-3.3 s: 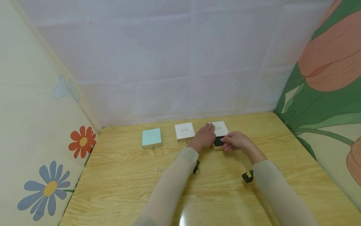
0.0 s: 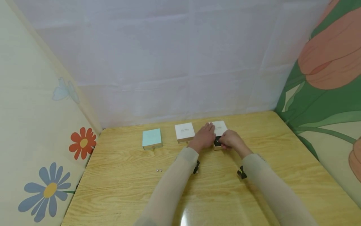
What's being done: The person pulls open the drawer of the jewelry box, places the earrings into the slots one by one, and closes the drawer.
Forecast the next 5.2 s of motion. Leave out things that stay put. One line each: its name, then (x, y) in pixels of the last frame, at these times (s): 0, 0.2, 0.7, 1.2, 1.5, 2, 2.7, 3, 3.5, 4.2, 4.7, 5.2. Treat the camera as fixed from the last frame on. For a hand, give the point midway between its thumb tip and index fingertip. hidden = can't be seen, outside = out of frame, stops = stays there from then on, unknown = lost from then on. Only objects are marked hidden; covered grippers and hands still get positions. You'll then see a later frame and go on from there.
right hand: (225, 144) (225, 144) (226, 144) (225, 138) (226, 136) (229, 139) (231, 150) (229, 151) (227, 151) stops

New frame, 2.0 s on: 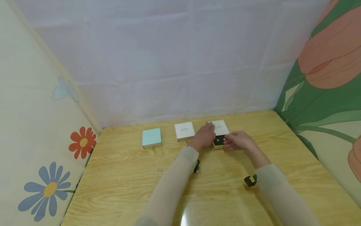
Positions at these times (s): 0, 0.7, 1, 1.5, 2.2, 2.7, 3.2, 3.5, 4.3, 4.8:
right hand: (229, 138) (230, 149) (229, 150) (227, 150) (226, 150) (226, 150) (225, 149) (225, 148) (224, 146) (223, 145)

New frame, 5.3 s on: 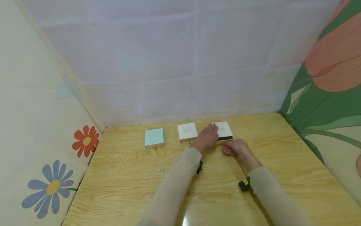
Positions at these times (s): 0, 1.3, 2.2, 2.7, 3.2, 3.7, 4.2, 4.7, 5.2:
left hand: (222, 131) (222, 131) (222, 131) (222, 131) (222, 131) (222, 131) (222, 131) (215, 130) (203, 128)
right hand: (226, 146) (225, 144) (224, 141) (224, 141) (224, 141) (224, 141) (225, 141) (220, 139) (211, 139)

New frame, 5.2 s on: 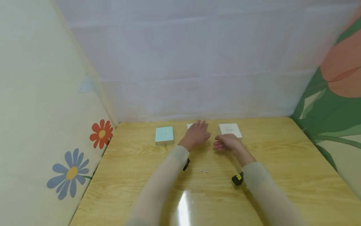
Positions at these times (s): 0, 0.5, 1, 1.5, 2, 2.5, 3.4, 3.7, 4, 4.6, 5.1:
white jewelry box with drawer: (191, 127) (191, 127) (198, 132) (197, 131) (197, 131) (197, 132) (198, 132) stops
left hand: (212, 128) (202, 128) (198, 129) (196, 129) unknown
right hand: (219, 139) (212, 140) (206, 141) (202, 142) (200, 142) (198, 143) (199, 144) (200, 145) (200, 146) (200, 148) (201, 149)

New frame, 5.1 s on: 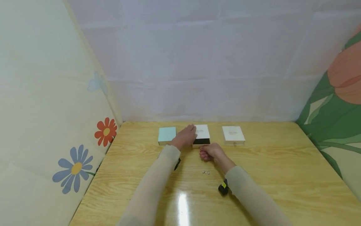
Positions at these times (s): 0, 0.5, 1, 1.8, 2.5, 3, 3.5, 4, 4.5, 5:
right hand: (203, 151) (203, 152) (203, 153) (203, 156) (204, 157) (204, 158) (204, 158) (204, 159) (208, 161) (210, 167)

